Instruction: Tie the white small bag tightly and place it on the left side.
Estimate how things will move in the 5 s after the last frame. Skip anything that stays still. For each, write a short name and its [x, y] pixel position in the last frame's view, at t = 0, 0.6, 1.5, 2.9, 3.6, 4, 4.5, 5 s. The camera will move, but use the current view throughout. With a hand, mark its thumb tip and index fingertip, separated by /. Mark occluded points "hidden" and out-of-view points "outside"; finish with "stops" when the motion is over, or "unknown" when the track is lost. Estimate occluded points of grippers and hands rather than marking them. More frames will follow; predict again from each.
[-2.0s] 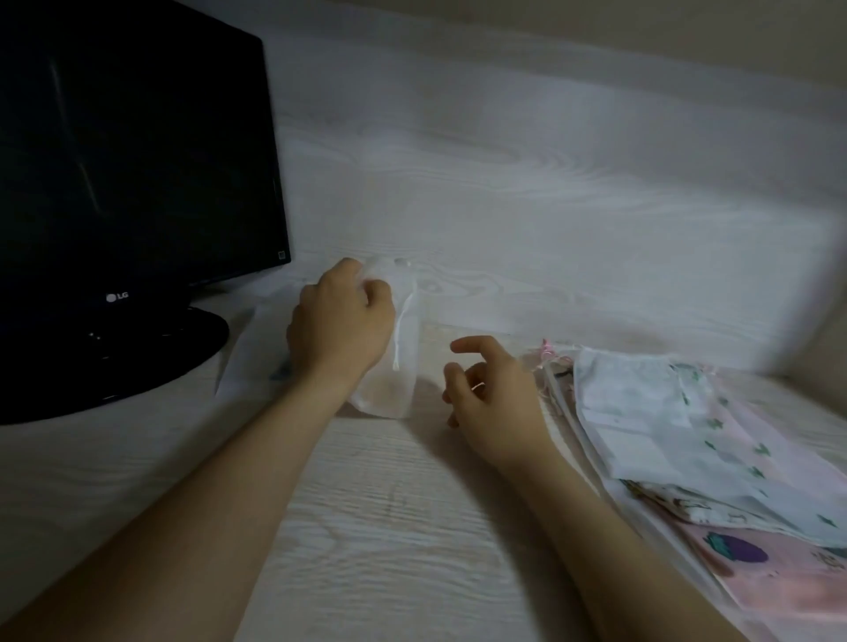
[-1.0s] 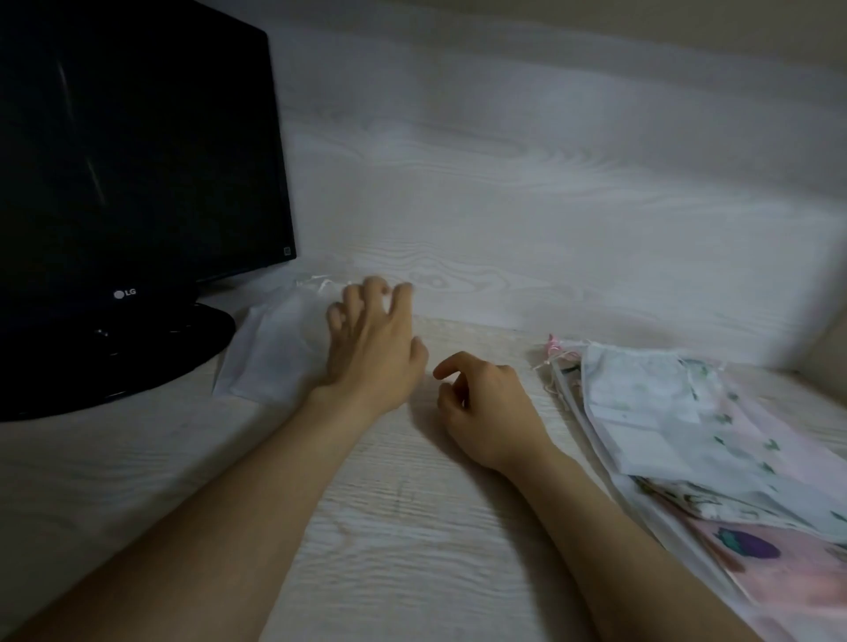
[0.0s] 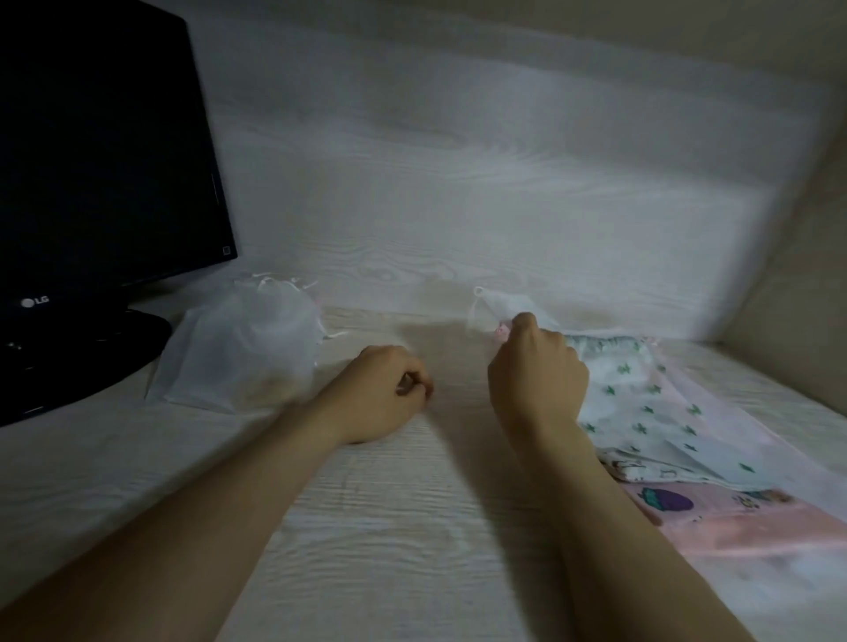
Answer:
white translucent drawstring bag: [524, 324] [408, 326] [415, 346] [404, 343] [404, 346] [408, 354] [399, 364] [402, 366]
left hand: [423, 387]/[434, 397] [361, 332]/[354, 267] [387, 341]/[383, 349] [364, 287]/[361, 322] [333, 318]/[349, 302] [360, 324]/[383, 332] [342, 344]/[360, 357] [347, 335]/[340, 360]
right hand: [524, 346]/[520, 340] [463, 326]/[448, 315] [440, 345]/[445, 322] [475, 311]/[466, 316] [492, 349]/[472, 339] [445, 351]/[458, 382] [446, 347]/[481, 384] [451, 348]/[477, 383]

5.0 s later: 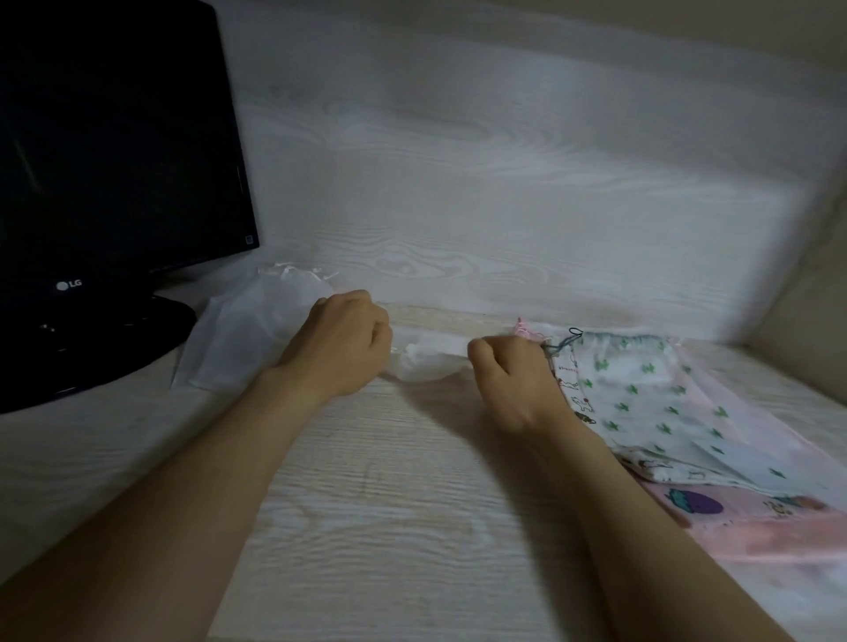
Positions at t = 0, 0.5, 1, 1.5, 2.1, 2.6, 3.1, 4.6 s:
white translucent drawstring bag: [427, 357] [428, 353] [434, 346] [429, 353] [435, 361] [439, 368] [447, 378] [439, 394]
left hand: [369, 326]/[361, 351] [390, 337]/[397, 338] [396, 312]/[402, 313] [417, 323]/[423, 323] [429, 345]/[428, 348] [439, 367]/[448, 327] [444, 376]/[437, 336] [456, 349]/[443, 385]
right hand: [474, 341]/[499, 377] [457, 359]/[462, 360] [486, 333]/[480, 333] [454, 329]/[441, 339] [454, 357]/[444, 371] [466, 358]/[446, 358] [467, 336]/[457, 347] [466, 336]/[456, 320]

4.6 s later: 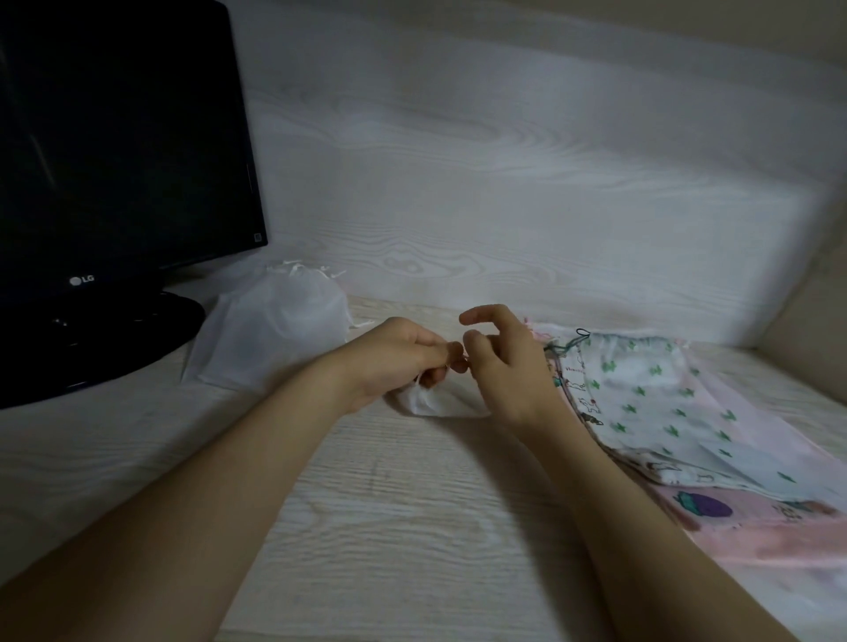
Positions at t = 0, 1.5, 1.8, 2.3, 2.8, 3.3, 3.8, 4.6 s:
white translucent drawstring bag: [446, 393] [448, 361] [446, 361] [447, 356] [447, 367] [444, 362] stops
left hand: [464, 348]/[451, 384] [444, 341]/[437, 338] [429, 344]/[445, 343] [442, 328]/[427, 348] [455, 330]/[451, 364] [423, 354]/[403, 367] [424, 358]/[428, 367] [417, 348]/[421, 347]
right hand: [474, 336]/[464, 319] [465, 334]/[453, 349] [467, 335]/[451, 351] [470, 332]/[453, 347] [460, 334]/[445, 352] [477, 354]/[461, 356] [463, 364]/[458, 372] [462, 344]/[460, 364]

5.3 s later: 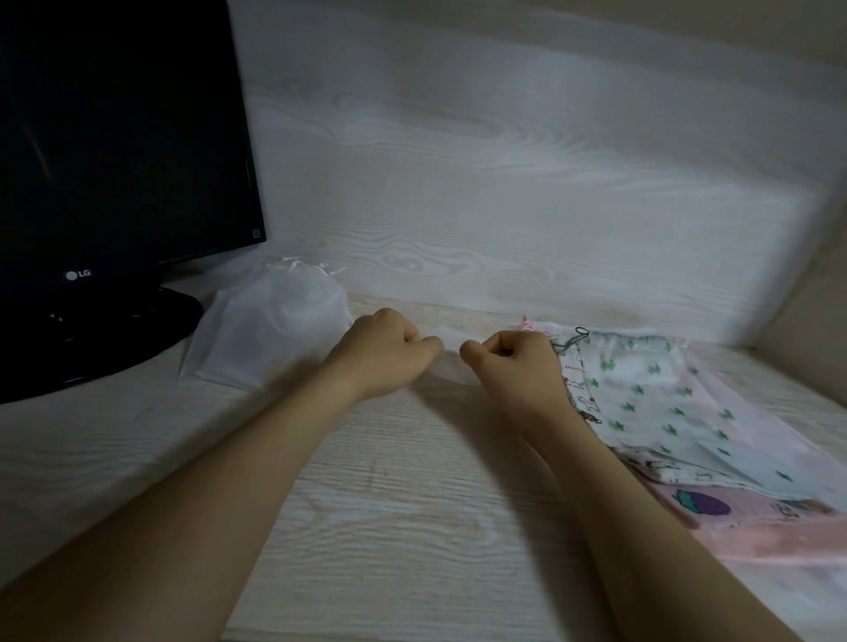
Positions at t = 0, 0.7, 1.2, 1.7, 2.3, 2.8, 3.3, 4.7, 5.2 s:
white translucent drawstring bag: [450, 359] [447, 366] [439, 373] [450, 384] [448, 386] [454, 379] [454, 379] [443, 375] [433, 366]
left hand: [433, 345]/[404, 358] [435, 312]/[437, 330] [438, 321]/[429, 338] [445, 331]/[447, 357] [457, 340]/[453, 355] [450, 349]/[453, 365] [454, 358]/[451, 376] [439, 362]/[446, 369] [435, 353]/[429, 307]
right hand: [467, 346]/[480, 369] [452, 347]/[473, 374] [442, 359]/[449, 378] [458, 341]/[448, 344] [468, 336]/[460, 355] [479, 337]/[464, 345] [471, 337]/[472, 312] [455, 358]/[436, 354] [449, 348]/[440, 350]

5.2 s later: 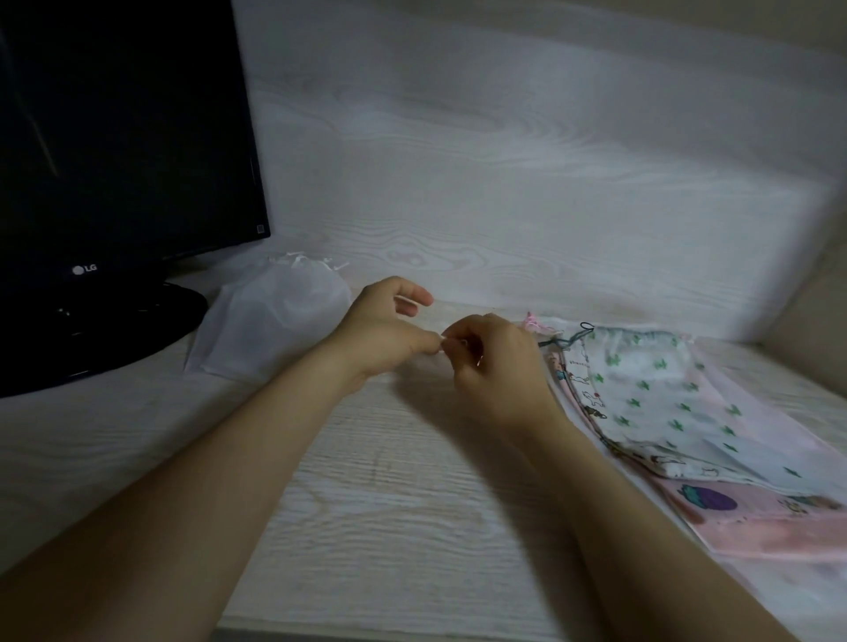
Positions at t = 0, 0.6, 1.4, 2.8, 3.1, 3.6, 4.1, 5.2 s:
white translucent drawstring bag: [437, 360] [447, 359] [449, 352] [446, 349] [442, 349] [448, 350] [457, 320] [328, 298]
left hand: [439, 348]/[432, 302] [443, 343]/[446, 331] [439, 311]/[426, 330] [401, 289]/[389, 323] [382, 305]/[377, 294] [365, 326]/[389, 318] [427, 339]/[433, 296] [328, 223]/[294, 226]
right hand: [453, 343]/[443, 344] [460, 335]/[447, 351] [468, 329]/[462, 349] [464, 347]/[462, 342] [467, 354]/[462, 330] [482, 358]/[474, 368] [503, 309]/[500, 312] [397, 309]/[381, 273]

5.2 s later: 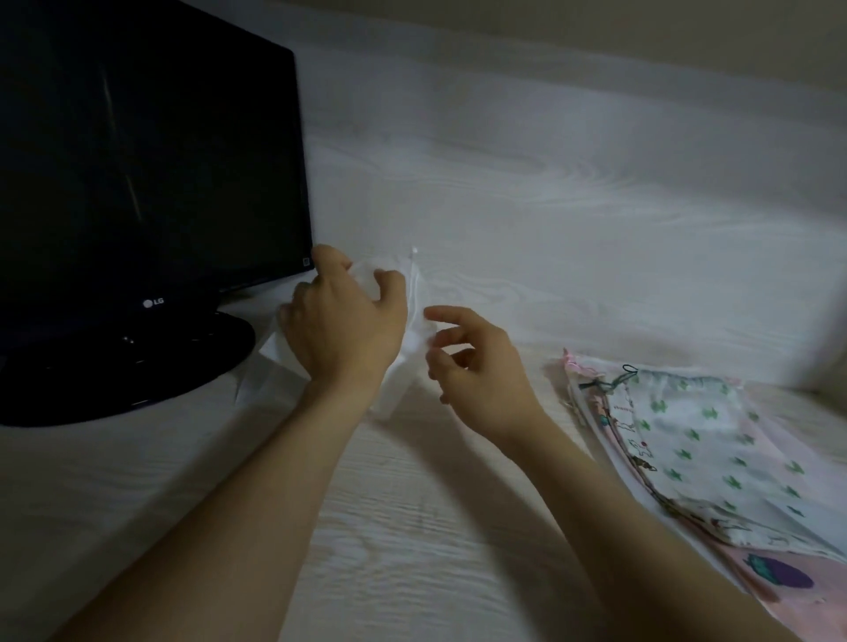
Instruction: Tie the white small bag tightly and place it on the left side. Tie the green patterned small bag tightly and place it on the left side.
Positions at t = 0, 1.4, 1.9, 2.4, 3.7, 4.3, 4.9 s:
white translucent drawstring bag: [377, 338] [335, 331] [337, 345] stops
green patterned drawstring bag: [708, 457] [708, 457] [708, 457] [710, 453] [548, 381] [481, 366] [467, 379]
left hand: [381, 266]/[347, 268] [401, 370]/[359, 326] [441, 378]/[449, 380] [500, 415]/[496, 405] [450, 361]/[458, 308] [400, 347]/[427, 322] [437, 352]/[438, 346]
right hand: [442, 350]/[427, 314] [429, 383]/[421, 374] [472, 379]/[461, 375] [602, 420]/[614, 386] [536, 383]/[508, 359] [524, 411]/[505, 366] [489, 371]/[500, 368]

